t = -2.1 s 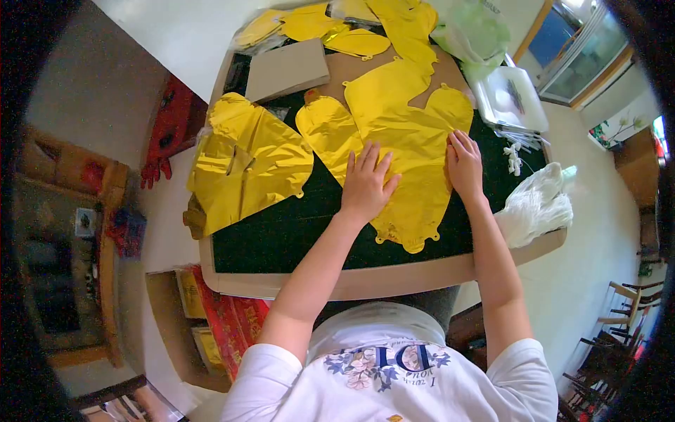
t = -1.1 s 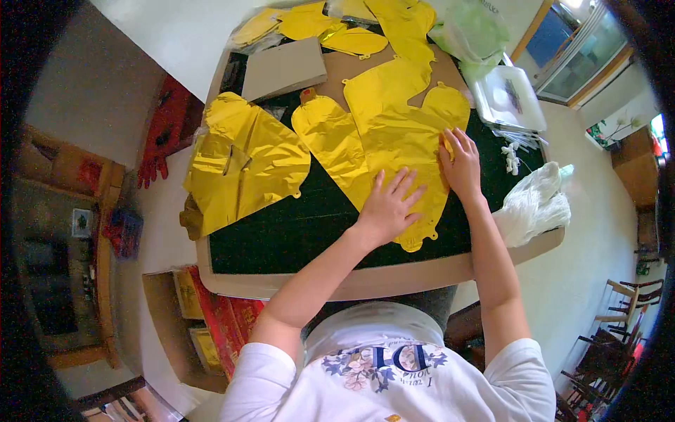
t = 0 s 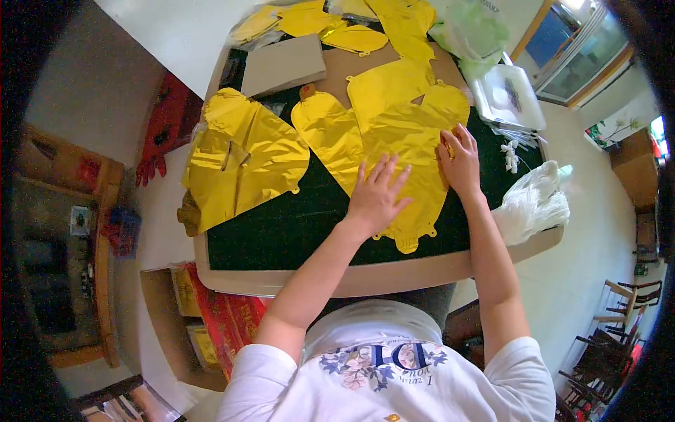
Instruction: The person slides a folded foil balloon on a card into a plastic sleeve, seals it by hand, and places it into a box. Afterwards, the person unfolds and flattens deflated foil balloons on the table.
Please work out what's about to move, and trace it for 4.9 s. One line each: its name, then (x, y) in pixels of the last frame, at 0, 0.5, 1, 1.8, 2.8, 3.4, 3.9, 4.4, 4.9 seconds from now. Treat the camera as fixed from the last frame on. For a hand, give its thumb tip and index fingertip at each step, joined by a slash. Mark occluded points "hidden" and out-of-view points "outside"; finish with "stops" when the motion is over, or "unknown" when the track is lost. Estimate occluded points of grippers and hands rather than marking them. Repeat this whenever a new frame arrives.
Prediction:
left hand: (406, 197)/(405, 167) (398, 197)/(399, 166) (398, 204)/(400, 173) (362, 164)/(348, 135) unknown
right hand: (441, 147)/(445, 134) (442, 146)/(448, 131) (441, 146)/(447, 131) (440, 146)/(445, 132) (438, 148)/(446, 132) (442, 143)/(453, 124) (449, 112)/(454, 91) (389, 57)/(387, 48) (387, 43)/(382, 32)

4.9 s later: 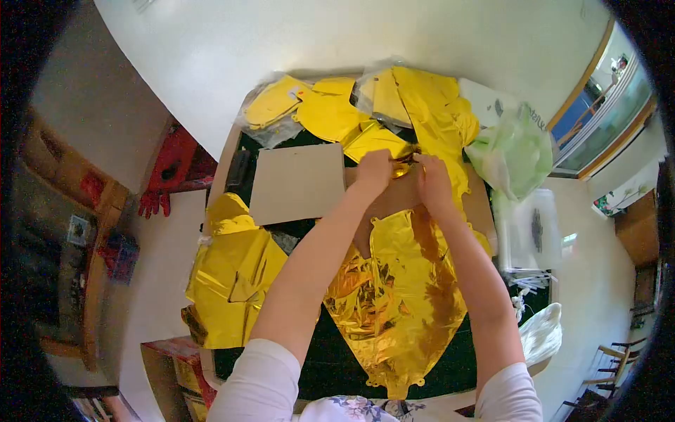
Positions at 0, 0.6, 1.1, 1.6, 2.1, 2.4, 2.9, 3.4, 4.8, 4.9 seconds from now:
small gold foil balloon: (381, 147) (383, 145) (378, 142) (379, 142) (381, 143) (381, 144) (369, 131) (377, 138) (229, 50) (214, 50)
left hand: (394, 164)/(385, 162) (387, 155)/(376, 159) (391, 162)/(375, 163) (391, 162)/(378, 164) (394, 165)/(380, 167) (386, 154)/(376, 160) (366, 107)/(353, 105) (363, 122)/(351, 126) outside outside/(177, 1)
right hand: (421, 172)/(417, 156) (411, 160)/(412, 156) (397, 162)/(391, 154) (393, 155)/(404, 159) (398, 156)/(401, 161) (401, 155)/(404, 156) (387, 171)/(388, 159) (392, 141)/(394, 144) (380, 170)/(379, 158) (379, 170)/(378, 158)

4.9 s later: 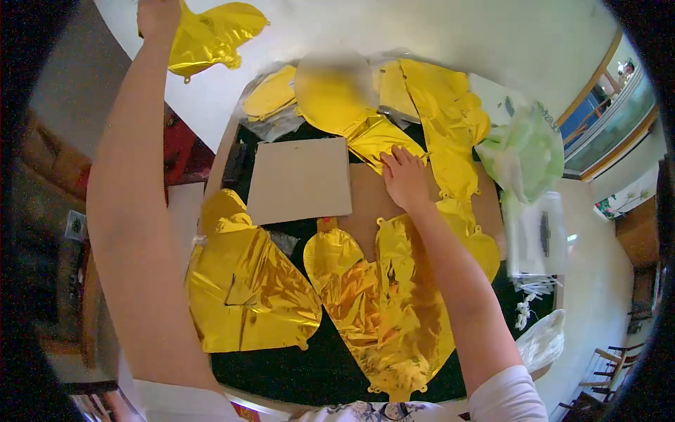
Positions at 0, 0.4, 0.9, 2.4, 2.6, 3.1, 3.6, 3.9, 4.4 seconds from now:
small gold foil balloon: (211, 38) (132, 67) hidden (408, 361) (410, 357) stops
left hand: outside (105, 2)/(103, 2) unknown
right hand: (385, 168)/(384, 154) (369, 159)/(374, 137) (350, 228)/(291, 228) (455, 322)/(458, 312) stops

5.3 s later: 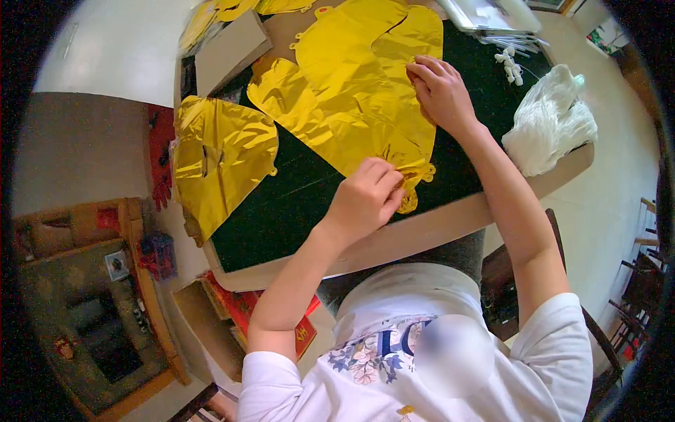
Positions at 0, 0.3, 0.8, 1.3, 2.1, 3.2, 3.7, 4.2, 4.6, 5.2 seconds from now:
left hand: (393, 188)/(398, 179) (391, 184)/(391, 175) (388, 160)/(376, 144) (399, 118)/(382, 83) (313, 112)/(304, 101) (313, 127)/(313, 110) (382, 160)/(379, 136) (380, 164)/(378, 138) (394, 121)/(378, 89) (396, 129)/(383, 96)

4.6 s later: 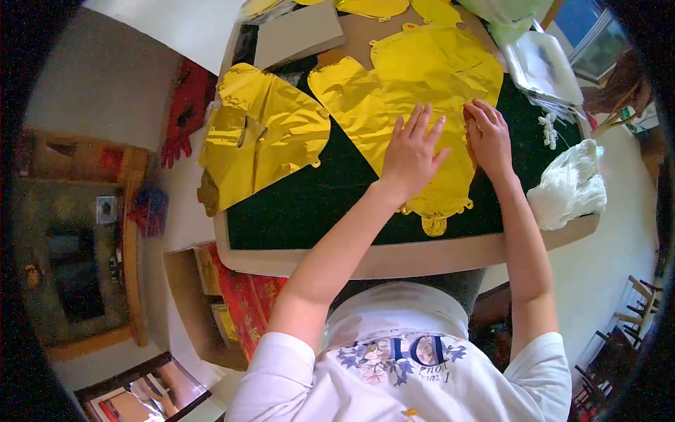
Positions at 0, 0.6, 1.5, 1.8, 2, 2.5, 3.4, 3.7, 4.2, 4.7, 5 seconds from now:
small gold foil balloon: (425, 142) (427, 145) (427, 139) (427, 139) (427, 140) (419, 144) (416, 141) (416, 137) (412, 123) (409, 119) (402, 116)
left hand: (445, 151)/(440, 119) (443, 158)/(440, 126) (442, 160)/(439, 127) (444, 159)/(438, 127) (443, 159)/(437, 128) (445, 159)/(437, 128) (440, 116)/(447, 100) (440, 119)/(445, 101) (397, 112)/(396, 91) (375, 98)/(375, 82) (365, 141)/(370, 125)
right hand: (471, 118)/(471, 106) (471, 117)/(471, 107) (478, 99)/(489, 96) (473, 95)/(476, 89) (482, 103)/(482, 97) (460, 133)/(451, 111) (458, 137)/(448, 116) (462, 131)/(453, 107) (461, 133)/(452, 109) (463, 128)/(455, 103) (479, 151)/(469, 131)

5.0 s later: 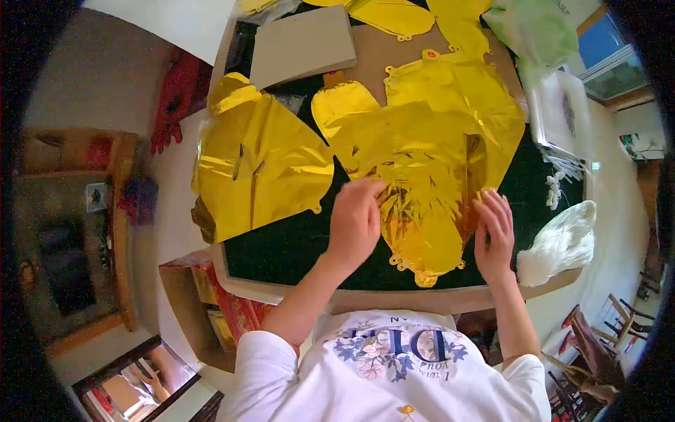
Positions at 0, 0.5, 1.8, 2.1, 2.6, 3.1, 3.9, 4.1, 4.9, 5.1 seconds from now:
large heart-shaped gold foil balloon: (352, 114) (352, 114) (352, 114) (352, 114) (352, 114) (352, 114) (470, 148) (474, 144) (466, 135) (464, 137)
left hand: (371, 201)/(378, 185) (389, 215)/(401, 192) (438, 190)/(438, 157) (440, 189)/(435, 158) (440, 186)/(438, 160) (446, 172)/(457, 151) (444, 176)/(456, 152) stops
right hand: (482, 221)/(478, 201) (479, 226)/(477, 207) (468, 195)/(459, 170) (465, 193)/(458, 168) (464, 191)/(458, 168) (461, 193)/(457, 170) (500, 91)/(513, 89) (501, 84)/(515, 82) (497, 94)/(492, 80) (479, 127)/(477, 104)

